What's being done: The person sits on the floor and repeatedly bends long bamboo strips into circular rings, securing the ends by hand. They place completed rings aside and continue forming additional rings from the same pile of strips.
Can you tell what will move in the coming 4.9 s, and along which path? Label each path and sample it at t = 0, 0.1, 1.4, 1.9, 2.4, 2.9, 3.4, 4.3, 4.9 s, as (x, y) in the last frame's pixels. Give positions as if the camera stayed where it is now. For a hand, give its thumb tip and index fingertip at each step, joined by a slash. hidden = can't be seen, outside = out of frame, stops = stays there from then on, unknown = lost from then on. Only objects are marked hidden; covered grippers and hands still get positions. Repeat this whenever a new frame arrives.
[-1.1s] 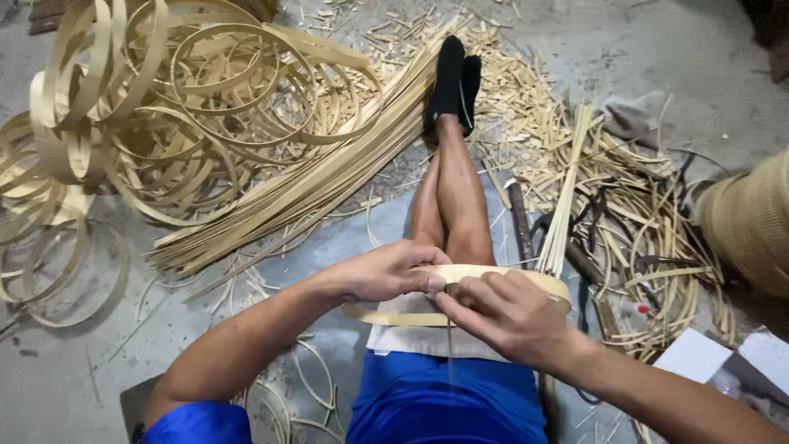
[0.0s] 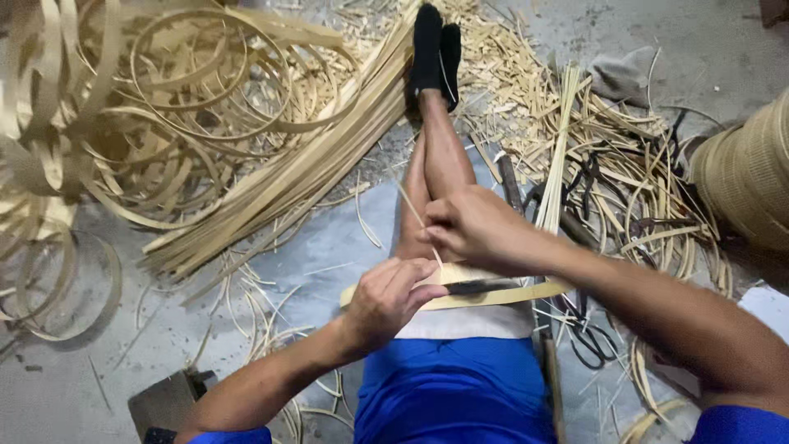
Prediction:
bamboo ring: (459, 289) (458, 286) (433, 175) (427, 184) (434, 193) (428, 224) (432, 218) (409, 179) (442, 209)
thin bamboo binding strip: (417, 220) (408, 214) (399, 229) (399, 233) (405, 241) (427, 254) (407, 238) (397, 194) hidden
left hand: (436, 283)/(427, 268) (438, 291)/(434, 261) (388, 226)/(394, 214) (392, 234)/(396, 222) (400, 243)/(405, 239) (421, 267)/(429, 278) (421, 262)/(422, 276) (375, 187)/(396, 185) (335, 168)/(361, 168)
right hand: (427, 245)/(430, 244) (428, 242)/(440, 242) (417, 230)/(410, 211) (420, 241)/(415, 224) (420, 241)/(419, 238) (406, 215)/(423, 207) (409, 239)/(430, 234) (448, 222)/(438, 210) (549, 161)/(551, 127)

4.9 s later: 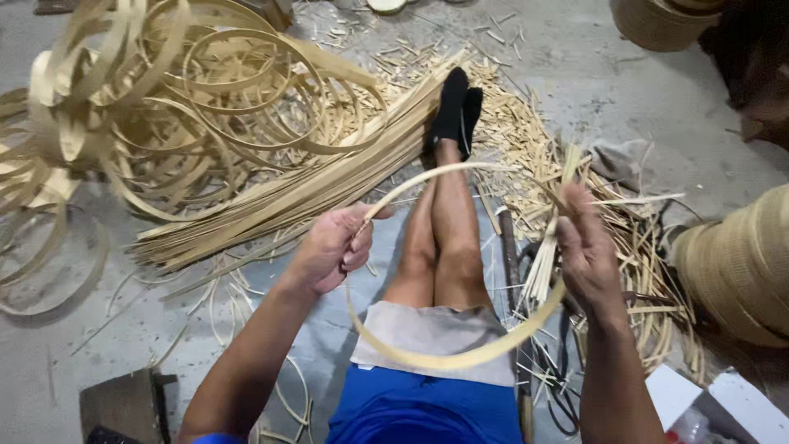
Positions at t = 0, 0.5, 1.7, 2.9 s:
bamboo ring: (456, 265) (380, 293) (488, 274) (461, 195)
left hand: (364, 212)/(386, 216) (362, 192)/(351, 202) (396, 252)/(396, 221) (376, 238)/(369, 209)
right hand: (559, 236)/(563, 206) (471, 302)/(471, 265) (525, 188)/(533, 165) (555, 218)/(565, 195)

